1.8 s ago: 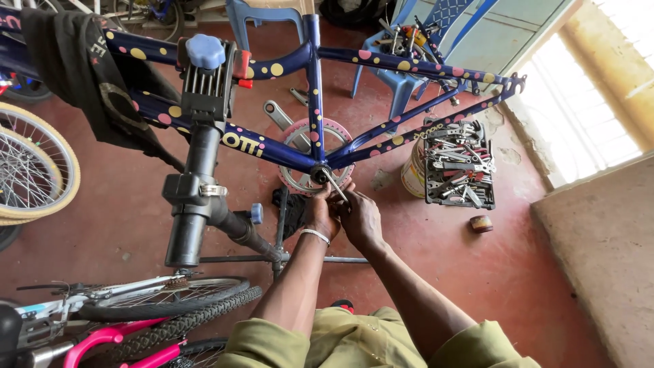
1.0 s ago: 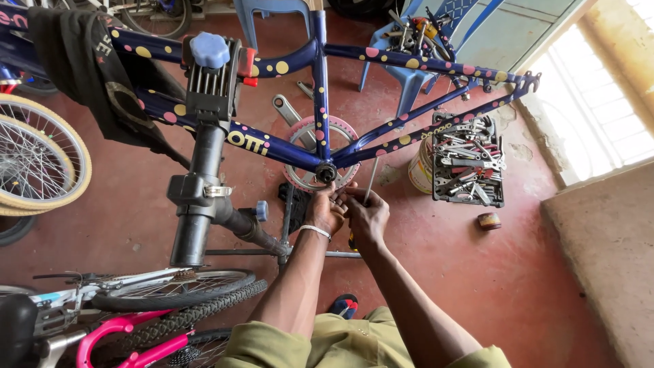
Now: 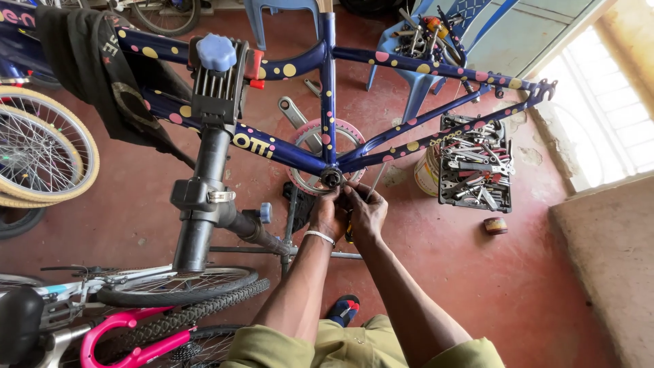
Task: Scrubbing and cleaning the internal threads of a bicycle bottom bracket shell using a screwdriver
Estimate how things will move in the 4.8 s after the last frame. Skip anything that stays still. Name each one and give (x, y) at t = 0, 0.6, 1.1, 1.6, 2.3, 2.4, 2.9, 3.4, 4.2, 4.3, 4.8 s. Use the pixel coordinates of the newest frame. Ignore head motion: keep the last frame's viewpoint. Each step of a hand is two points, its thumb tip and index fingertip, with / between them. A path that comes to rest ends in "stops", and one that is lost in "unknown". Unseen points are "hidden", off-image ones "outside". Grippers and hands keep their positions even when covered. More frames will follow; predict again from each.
yellow and black flathead screwdriver: (368, 195) (365, 194) (363, 188) (371, 198) (399, 241) (392, 241) (391, 239) (389, 239) stops
right hand: (342, 187)/(347, 184) (341, 185)/(348, 185) (344, 186)/(350, 186) (349, 191)/(355, 191) (391, 249)/(398, 250) (387, 252)/(393, 252) (394, 247)/(396, 245) (391, 245)/(393, 243) (387, 246)/(390, 244) (387, 244)/(390, 243) (392, 248)/(392, 245)

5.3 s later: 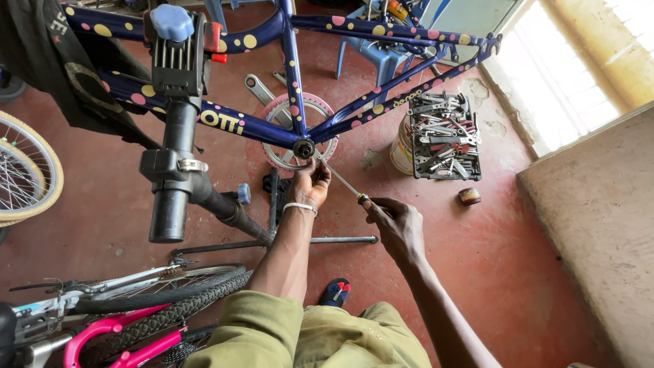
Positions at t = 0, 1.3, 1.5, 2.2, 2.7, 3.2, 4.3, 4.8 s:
right hand: (366, 202)/(369, 201) (367, 195)/(367, 188) (367, 196)/(366, 190) (364, 196)/(368, 194) (362, 197)/(366, 195) (363, 198)/(366, 192) (368, 203)/(371, 197) (371, 210)/(374, 201)

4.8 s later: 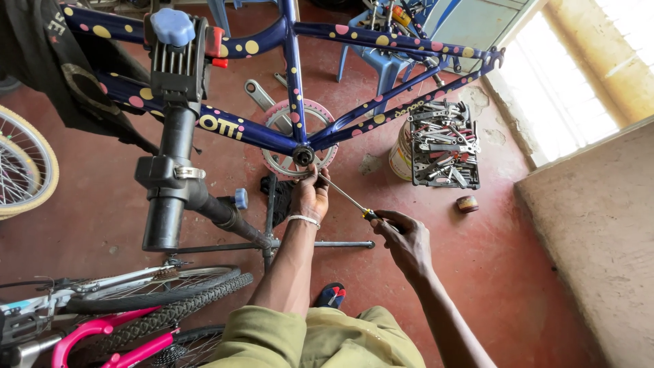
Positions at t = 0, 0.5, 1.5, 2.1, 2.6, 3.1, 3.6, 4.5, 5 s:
yellow and black flathead screwdriver: (365, 212) (364, 217) (328, 173) (321, 176) (320, 173) (358, 177) (343, 165) (342, 160) (341, 159)
right hand: (371, 221)/(374, 212) (373, 226)/(373, 219) (321, 177)/(322, 168) (320, 178)/(325, 183) (322, 180)/(321, 169) (332, 173)/(335, 171) (316, 160)/(322, 159) stops

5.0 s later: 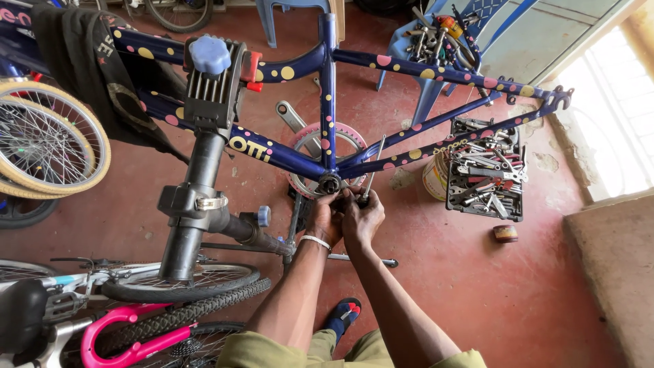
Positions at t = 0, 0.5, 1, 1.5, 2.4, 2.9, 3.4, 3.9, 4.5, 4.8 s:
yellow and black flathead screwdriver: (366, 192) (368, 194) (370, 194) (367, 190) (374, 205) (368, 201) (365, 216) (367, 210) (359, 201) (358, 197)
left hand: (337, 186)/(343, 188) (340, 187)/(348, 189) (343, 187)/(354, 190) (340, 187)/(353, 190) (344, 182)/(348, 191) (306, 186)/(304, 199) (337, 193)/(335, 193) (338, 191)/(338, 192) (340, 191)/(341, 190) (338, 188)/(339, 187)
right hand: (344, 190)/(349, 190) (344, 192)/(350, 189) (349, 194)/(355, 192) (351, 196)/(359, 196) (361, 196)/(364, 195) (351, 197)/(352, 193) (346, 212)/(348, 210) (349, 202)/(350, 200) (344, 193)/(346, 193) (338, 190)/(341, 189)

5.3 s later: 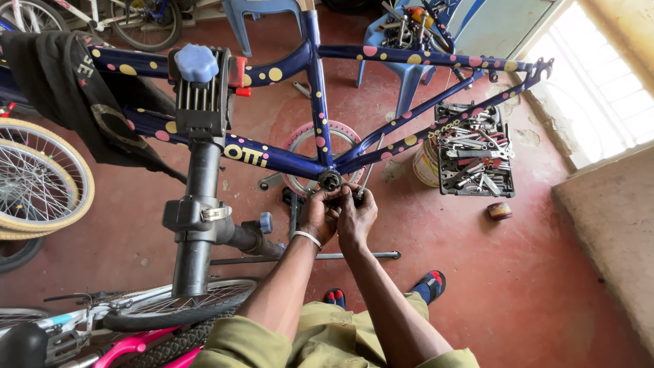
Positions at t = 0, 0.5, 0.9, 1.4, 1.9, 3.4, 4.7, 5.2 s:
yellow and black flathead screwdriver: (361, 190) (361, 190) (364, 193) (370, 199) (378, 253) (379, 246) (372, 231) (359, 231)
right hand: (343, 185)/(346, 185) (345, 187)/(349, 187) (346, 189)/(350, 188) (358, 199)/(359, 192) (376, 260)/(379, 249) (382, 263)/(383, 238) (371, 256)/(392, 215) (354, 238)/(366, 227)

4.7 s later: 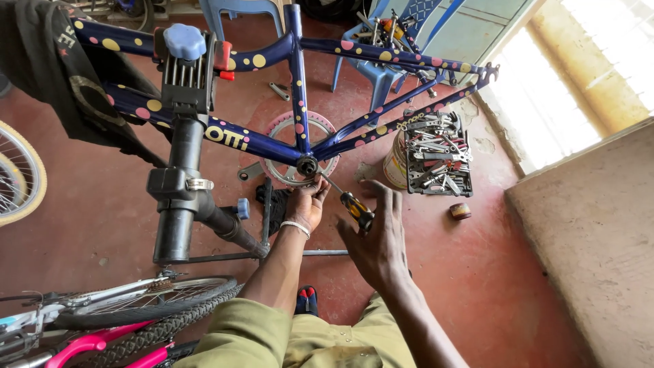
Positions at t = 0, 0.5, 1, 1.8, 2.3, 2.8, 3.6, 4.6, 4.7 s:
yellow and black flathead screwdriver: (346, 198) (335, 198) (339, 191) (338, 183) (344, 196) (342, 198) (343, 198) (378, 228) (376, 235)
left hand: (321, 178)/(317, 174) (321, 179)/(319, 175) (320, 178)/(318, 174) (319, 179)/(316, 174) (318, 180)/(316, 175) (318, 180)/(315, 175) (317, 179)/(316, 174) (333, 196)/(346, 191) (341, 204)/(350, 195)
right hand: (345, 220)/(365, 184) (330, 205)/(341, 193) (340, 200)/(346, 184) (336, 188)/(358, 167) (343, 197)/(344, 198) (344, 198)/(360, 204) (348, 216)/(362, 203) (390, 256)/(374, 258) (373, 267)/(369, 261)

